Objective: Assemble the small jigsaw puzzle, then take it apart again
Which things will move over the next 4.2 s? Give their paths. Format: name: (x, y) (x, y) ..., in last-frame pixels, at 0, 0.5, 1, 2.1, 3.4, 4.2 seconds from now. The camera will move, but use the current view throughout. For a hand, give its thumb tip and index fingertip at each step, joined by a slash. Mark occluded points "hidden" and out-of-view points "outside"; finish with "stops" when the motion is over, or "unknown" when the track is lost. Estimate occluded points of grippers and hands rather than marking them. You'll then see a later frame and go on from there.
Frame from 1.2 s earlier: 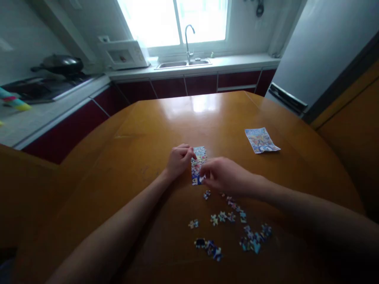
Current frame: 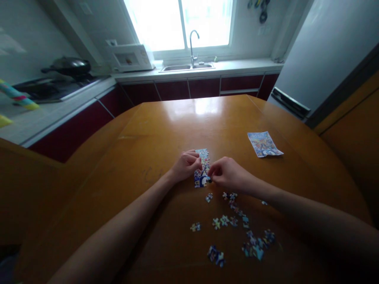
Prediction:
left hand: (202, 159)/(201, 173) (206, 169)/(199, 182) (206, 169)/(200, 182) (211, 177)/(200, 188) (195, 149)/(199, 160) (196, 149)/(199, 160)
right hand: (215, 178)/(209, 181) (211, 183)/(209, 184) (212, 183)/(210, 184) (210, 181)/(213, 178) (223, 145)/(221, 145) (224, 148)/(220, 147)

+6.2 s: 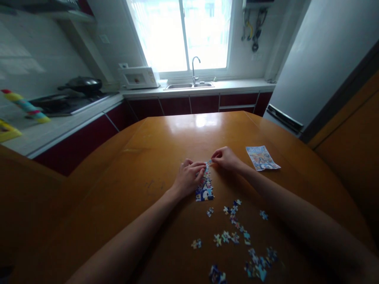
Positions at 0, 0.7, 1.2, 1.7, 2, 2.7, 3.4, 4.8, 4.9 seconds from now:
left hand: (205, 169)/(209, 169) (205, 172)/(209, 168) (204, 172)/(208, 167) (200, 168)/(204, 164) stops
right hand: (213, 160)/(212, 160) (212, 162)/(210, 163) (211, 165)/(210, 169) (221, 155)/(215, 159) (216, 160)/(211, 165) (215, 160)/(210, 165) (220, 157)/(212, 159) (220, 155)/(214, 156) (220, 154)/(214, 156)

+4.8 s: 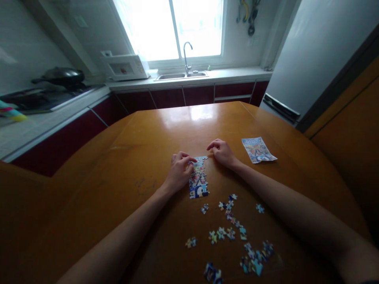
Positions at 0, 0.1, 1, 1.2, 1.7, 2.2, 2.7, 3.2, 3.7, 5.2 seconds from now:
blue patterned jigsaw piece: (260, 208) (260, 208) (260, 208) (260, 208) (260, 212) (243, 177) (206, 157) (206, 157) (204, 159) (199, 163)
left hand: (191, 164)/(196, 163) (191, 163)/(196, 163) (191, 163)/(196, 163) (192, 163)/(196, 163) (191, 163)/(196, 163) (192, 164)/(197, 163) (193, 165)/(199, 163) (193, 165)/(199, 161) (196, 164)/(198, 157) (199, 166)/(198, 164)
right hand: (214, 148)/(207, 150) (214, 148)/(207, 150) (231, 173)/(226, 173) (254, 199)/(249, 197) (267, 215)/(265, 217) (245, 180)/(245, 180) (208, 158)/(205, 154) (207, 158)/(204, 155) (205, 160)/(202, 158) (204, 167)/(202, 166)

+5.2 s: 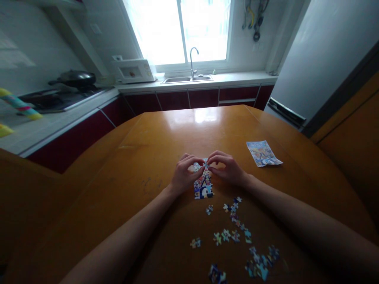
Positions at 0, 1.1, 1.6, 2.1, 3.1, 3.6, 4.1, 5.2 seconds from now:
left hand: (205, 168)/(204, 165) (204, 169)/(209, 167) (204, 170)/(209, 167) (201, 166)/(205, 161) (198, 164)/(202, 161) stops
right hand: (210, 168)/(208, 167) (211, 162)/(210, 166) (215, 160)/(210, 164) (212, 162)/(209, 164) (221, 155)/(214, 157) (217, 157)/(211, 162) (223, 154)/(216, 156) (239, 178)/(233, 177)

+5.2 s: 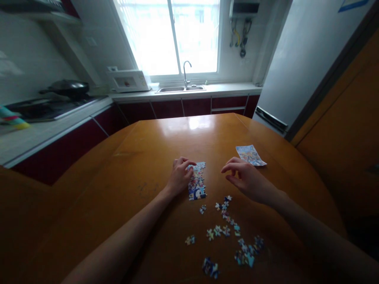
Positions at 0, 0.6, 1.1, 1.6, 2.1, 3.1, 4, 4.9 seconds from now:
multicolored jigsaw piece: (225, 205) (225, 203) (222, 180) (223, 164) (206, 168) (204, 170) (200, 169) (199, 167)
left hand: (192, 167)/(196, 166) (192, 168)/(196, 167) (192, 168)/(195, 169) (193, 171)/(198, 171) (194, 172)/(199, 173) (194, 173)/(199, 171) (200, 173)/(201, 167) (197, 170)/(196, 169)
right hand: (228, 178)/(222, 177) (230, 204)/(229, 207) (224, 183)/(218, 179) (221, 164)/(219, 162) (206, 166)/(205, 166) (205, 170)/(205, 169) (201, 169)/(201, 161) (202, 169)/(200, 169)

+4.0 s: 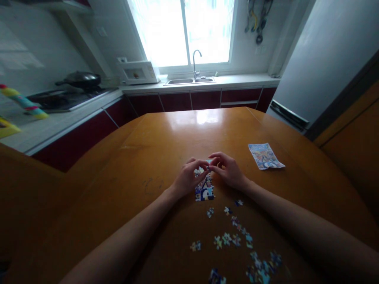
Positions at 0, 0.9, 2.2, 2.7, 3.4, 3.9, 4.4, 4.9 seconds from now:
right hand: (210, 168)/(209, 159) (211, 168)/(209, 168) (216, 168)/(212, 171) (217, 166)/(214, 169) (220, 162)/(215, 167) (216, 165)/(214, 170) stops

